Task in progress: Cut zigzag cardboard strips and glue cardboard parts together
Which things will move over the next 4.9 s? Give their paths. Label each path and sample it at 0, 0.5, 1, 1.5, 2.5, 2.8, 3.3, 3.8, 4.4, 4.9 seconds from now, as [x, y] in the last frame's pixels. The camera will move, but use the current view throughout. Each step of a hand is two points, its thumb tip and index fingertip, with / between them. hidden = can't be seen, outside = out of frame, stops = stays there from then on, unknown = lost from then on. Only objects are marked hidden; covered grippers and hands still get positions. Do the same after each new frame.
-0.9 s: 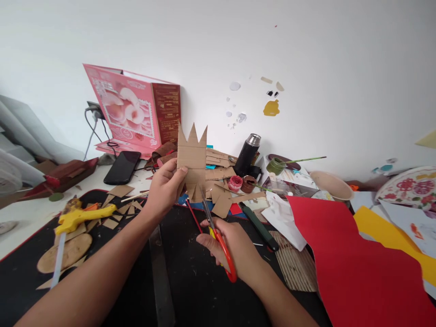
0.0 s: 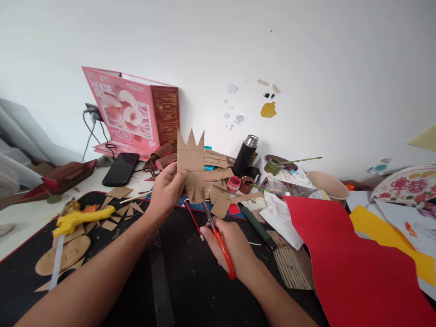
right hand: [201, 228]/[205, 238] [203, 227]/[206, 237] [197, 232]/[202, 237] [188, 256]/[197, 222] [200, 231]/[204, 234] [202, 228]/[205, 236] [205, 226]/[210, 237] [204, 227]/[208, 238] [188, 246]/[200, 230] [188, 259]/[196, 219]

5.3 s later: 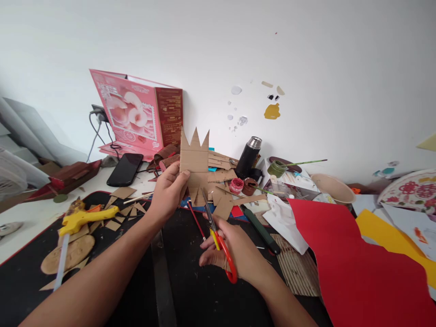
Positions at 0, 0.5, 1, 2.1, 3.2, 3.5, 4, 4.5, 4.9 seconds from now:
zigzag-edged cardboard piece: [195, 167] [195, 167] [194, 167] [199, 170] [201, 173] [200, 172] [200, 172] [203, 174] [203, 175]
left hand: [195, 170]/[193, 169] [194, 170]/[193, 170] [194, 171]/[192, 169] [198, 173]/[197, 169] [200, 176]/[200, 173] [200, 175]/[199, 173] [199, 175]/[199, 173] [201, 177]/[201, 171] [203, 177]/[202, 174]
right hand: [190, 266]/[200, 217] [190, 268]/[201, 217] [190, 271]/[201, 216] [191, 254]/[199, 224] [202, 228]/[208, 240] [205, 228]/[209, 239] [199, 234]/[206, 237] [191, 255]/[201, 226] [200, 233]/[206, 235]

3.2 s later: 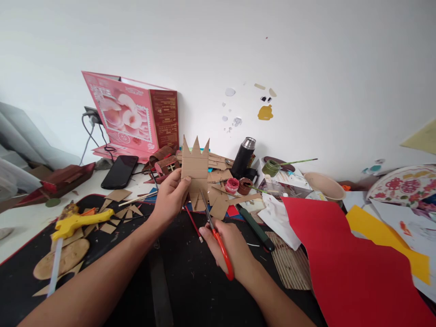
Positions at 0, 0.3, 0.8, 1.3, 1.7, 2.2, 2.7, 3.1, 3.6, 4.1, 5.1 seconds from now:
zigzag-edged cardboard piece: [196, 174] [195, 173] [195, 173] [198, 175] [198, 176] [198, 176] [199, 176] [199, 176] [199, 177] [198, 177] [164, 156]
left hand: [194, 176]/[195, 174] [195, 176]/[194, 174] [194, 176]/[194, 174] [196, 178]/[196, 172] [198, 178]/[198, 175] [198, 179]/[198, 178] [199, 179]/[199, 177] [199, 179]/[198, 178] [199, 180]/[198, 177] [197, 179]/[197, 177] [165, 162]/[161, 165]
right hand: [198, 228]/[204, 239] [201, 228]/[205, 239] [195, 233]/[202, 237] [187, 255]/[197, 226] [196, 233]/[202, 234] [201, 228]/[205, 239] [203, 226]/[207, 238] [205, 226]/[206, 238] [205, 226]/[207, 238] [205, 227]/[206, 235] [203, 231]/[200, 233]

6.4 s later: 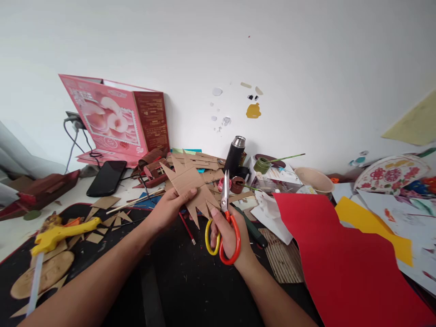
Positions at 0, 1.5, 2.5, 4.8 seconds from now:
zigzag-edged cardboard piece: [191, 186] [190, 185] [189, 184] [166, 172]
scissors with red and yellow handles: [225, 218] [222, 219] [220, 218] [198, 239]
left hand: [199, 189]/[199, 195] [199, 187]/[196, 189] [195, 185]/[194, 187] [165, 173]/[162, 172]
right hand: [209, 206]/[214, 219] [205, 208]/[212, 220] [208, 207]/[212, 220] [174, 257]/[183, 234]

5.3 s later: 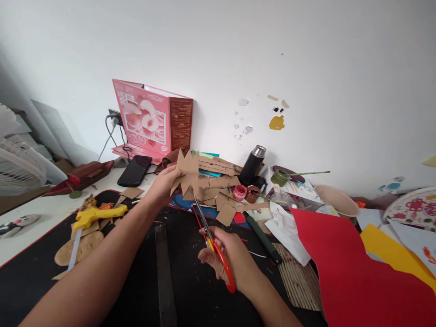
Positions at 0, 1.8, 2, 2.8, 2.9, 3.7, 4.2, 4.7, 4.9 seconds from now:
zigzag-edged cardboard piece: [188, 172] [194, 179] [197, 180] [202, 181] [202, 181] [204, 183] [203, 183] [200, 179] [199, 177]
scissors with red and yellow handles: [211, 241] hidden [214, 241] [217, 236] [217, 236] [218, 238] [216, 237] [215, 233] [214, 232]
left hand: [187, 174]/[185, 170] [195, 180]/[197, 177] [198, 181]/[201, 177] [207, 186]/[205, 181] [207, 186]/[205, 181] [208, 187]/[208, 181] [208, 186]/[209, 180] [204, 181]/[203, 178] [201, 179]/[200, 177]

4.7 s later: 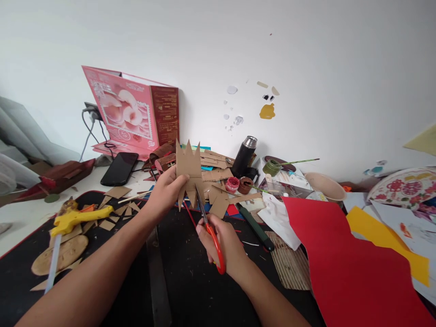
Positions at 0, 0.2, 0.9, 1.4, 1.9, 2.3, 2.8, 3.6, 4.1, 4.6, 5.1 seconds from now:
zigzag-edged cardboard piece: [189, 174] [188, 171] [187, 172] [189, 174] [172, 160] [198, 174] [207, 184] [188, 169] [196, 174] [202, 180] [202, 180]
scissors with red and yellow handles: [208, 227] [207, 226] [207, 226] [206, 233] [208, 235] [224, 222] [230, 219] [224, 220] [227, 213] [229, 212] [232, 211]
small triangular cardboard scrap: hidden hidden hidden hidden hidden hidden hidden [211, 211] [211, 209] [204, 218] [204, 218]
left hand: [193, 175]/[193, 172] [190, 173]/[190, 170] [191, 175]/[188, 170] [193, 178]/[190, 171] [174, 164]/[167, 164] [200, 177]/[197, 179] [211, 185]/[206, 190] [189, 169]/[185, 172] [199, 176]/[194, 179] [207, 183]/[202, 187] [208, 182]/[204, 186]
right hand: [192, 227]/[195, 229] [190, 227]/[194, 226] [189, 230]/[195, 229] [182, 263]/[194, 232] [186, 237]/[195, 234] [212, 211]/[209, 213] [216, 209]/[216, 212] [207, 214]/[213, 214] [213, 206]/[214, 207] [218, 204]/[217, 208] [224, 199]/[221, 210]

